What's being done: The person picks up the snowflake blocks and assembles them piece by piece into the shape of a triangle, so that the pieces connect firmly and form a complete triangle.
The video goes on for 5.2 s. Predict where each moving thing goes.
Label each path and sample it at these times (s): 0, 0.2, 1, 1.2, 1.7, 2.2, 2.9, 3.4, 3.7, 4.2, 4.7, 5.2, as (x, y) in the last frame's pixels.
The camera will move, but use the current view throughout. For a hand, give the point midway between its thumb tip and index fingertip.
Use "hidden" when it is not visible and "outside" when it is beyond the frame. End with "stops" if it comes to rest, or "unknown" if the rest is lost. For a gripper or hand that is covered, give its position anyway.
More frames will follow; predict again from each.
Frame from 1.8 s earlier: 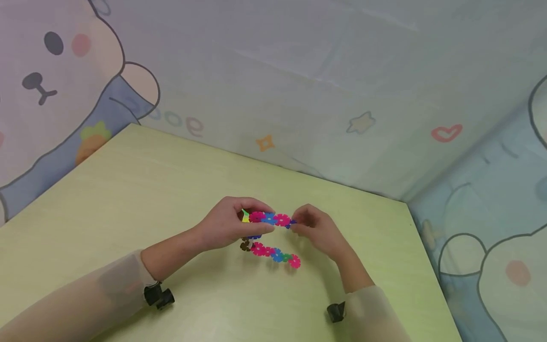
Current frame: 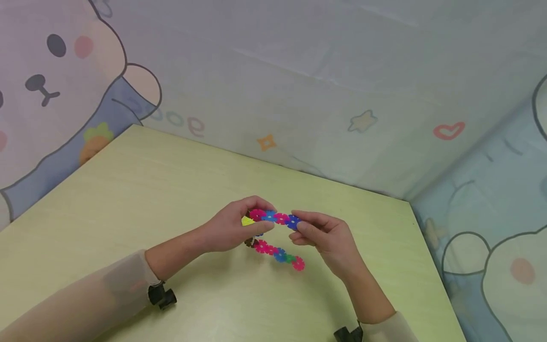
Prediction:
dark blue snowflake block: (293, 221) (292, 221) (288, 224) (287, 221) (281, 216) (278, 217) (278, 220) (281, 223) (282, 223) (283, 220) stops
brown snowflake block: hidden hidden hidden hidden hidden hidden (257, 236) (264, 240) (275, 237) (299, 225) (296, 222) (296, 222)
right hand: (292, 217) (292, 215) (288, 218) (289, 215) (282, 213) (258, 232) (263, 236) (262, 238) (275, 232) (300, 223) (298, 219) (296, 219)

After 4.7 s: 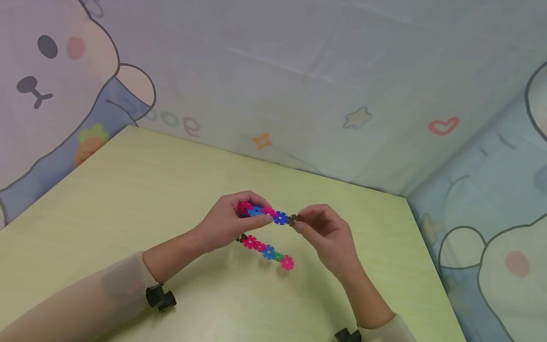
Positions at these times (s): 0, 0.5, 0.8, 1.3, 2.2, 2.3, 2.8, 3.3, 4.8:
yellow snowflake block: hidden hidden hidden hidden hidden hidden hidden (255, 230) (301, 224)
right hand: (294, 217) (293, 217) (290, 218) (296, 213) (267, 226) (265, 227) (265, 231) (266, 229) (298, 222)

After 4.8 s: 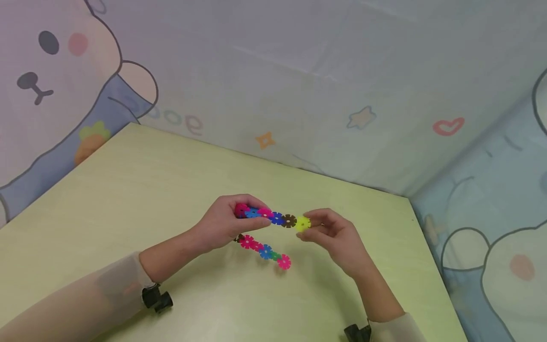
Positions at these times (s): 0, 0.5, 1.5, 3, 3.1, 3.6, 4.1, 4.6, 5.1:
multicolored snowflake block assembly: (262, 231) (262, 230) (264, 230) (265, 212) (267, 209) (276, 198) (275, 201) (278, 205) (283, 208)
dark blue snowflake block: (277, 219) (277, 218) (278, 218) (273, 193) (272, 188) (276, 174) (273, 175) (276, 182) (277, 184)
brown snowflake block: (290, 221) (289, 220) (290, 220) (286, 193) (285, 187) (287, 169) (284, 170) (287, 177) (287, 180)
yellow snowflake block: (303, 224) (304, 223) (302, 225) (298, 195) (298, 188) (301, 166) (296, 166) (301, 174) (299, 173)
left hand: (267, 214) (267, 214) (269, 214) (264, 194) (263, 189) (269, 177) (266, 179) (268, 185) (267, 189)
right hand: (300, 222) (302, 221) (300, 221) (304, 224) (299, 229) (274, 222) (275, 223) (281, 223) (290, 221)

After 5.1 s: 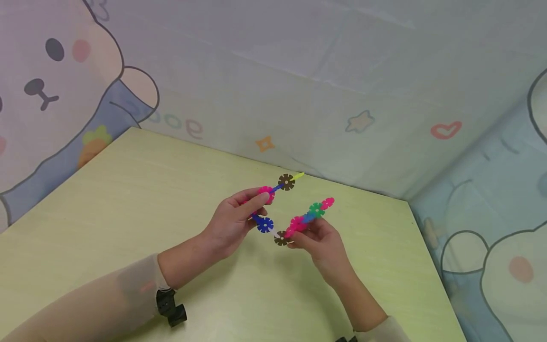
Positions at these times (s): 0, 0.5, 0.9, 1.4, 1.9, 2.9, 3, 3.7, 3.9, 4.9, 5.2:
multicolored snowflake block assembly: (283, 211) (280, 206) (282, 207) (280, 221) (277, 222) (274, 231) (273, 232) (257, 228) (253, 228) (253, 232) (255, 235)
dark blue snowflake block: (277, 187) (269, 182) (268, 185) (263, 203) (258, 204) (258, 214) (258, 215) hidden hidden (240, 213) (244, 217)
brown snowflake block: (286, 182) (277, 175) (275, 176) (268, 195) (261, 197) (260, 209) (260, 210) (243, 206) (240, 205) (241, 209) (244, 212)
yellow snowflake block: (298, 176) (288, 167) (285, 167) (277, 183) (267, 185) (269, 197) (269, 199) (250, 197) (247, 196) (249, 201) (252, 204)
light green snowflake block: hidden hidden hidden hidden hidden hidden hidden hidden hidden (263, 228) (275, 221)
left hand: (267, 192) (263, 189) (264, 193) (273, 207) (274, 209) (283, 214) (283, 215) (267, 212) (264, 212) (264, 217) (266, 219)
right hand: (290, 223) (285, 222) (288, 224) (291, 232) (292, 226) (288, 230) (288, 231) (288, 223) (273, 221) (263, 224) (265, 224)

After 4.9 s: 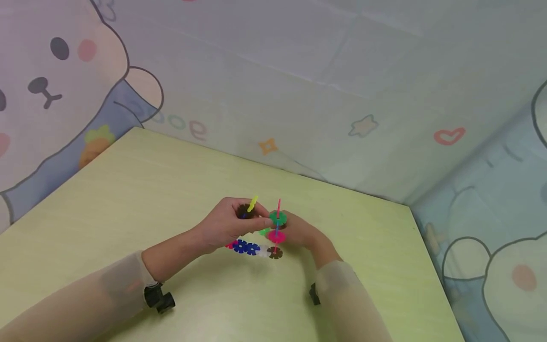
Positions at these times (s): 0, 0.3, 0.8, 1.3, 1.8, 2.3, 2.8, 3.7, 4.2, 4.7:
multicolored snowflake block assembly: (257, 235) (259, 238) (273, 245) (282, 249) (283, 248) (283, 249) (282, 249) (280, 240) stops
dark blue snowflake block: (244, 216) (248, 219) (260, 227) hidden hidden hidden hidden hidden hidden hidden
brown snowflake block: (245, 212) (248, 214) (264, 222) (274, 229) (275, 228) (276, 228) (274, 226) (270, 217) stops
yellow snowflake block: (253, 203) (256, 207) (272, 216) (284, 223) (285, 223) (286, 221) (284, 220) (277, 209) stops
light green snowflake block: (265, 231) (278, 224) (302, 211) (313, 207) (298, 215) (294, 216) (290, 215) (284, 201) stops
left hand: (268, 220) (270, 222) (283, 231) (293, 237) (294, 236) (295, 236) (295, 234) (291, 223) (296, 218) (295, 217)
right hand: (266, 227) (267, 226) (300, 209) (313, 204) (300, 211) (296, 213) (294, 212) (301, 219) stops

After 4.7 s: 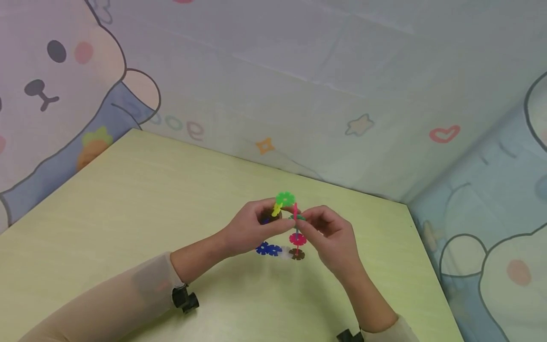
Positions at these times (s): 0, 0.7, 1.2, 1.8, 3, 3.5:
brown snowflake block: (270, 218) (269, 218) (270, 218) hidden (277, 217) (281, 212)
yellow snowflake block: (277, 209) (274, 207) (275, 206) hidden (285, 207) (290, 205)
light green snowflake block: (285, 199) (281, 197) (280, 196) (283, 197) (294, 199) (299, 196)
left hand: (291, 216) (277, 207) (279, 208) (281, 210) (288, 194) (282, 197)

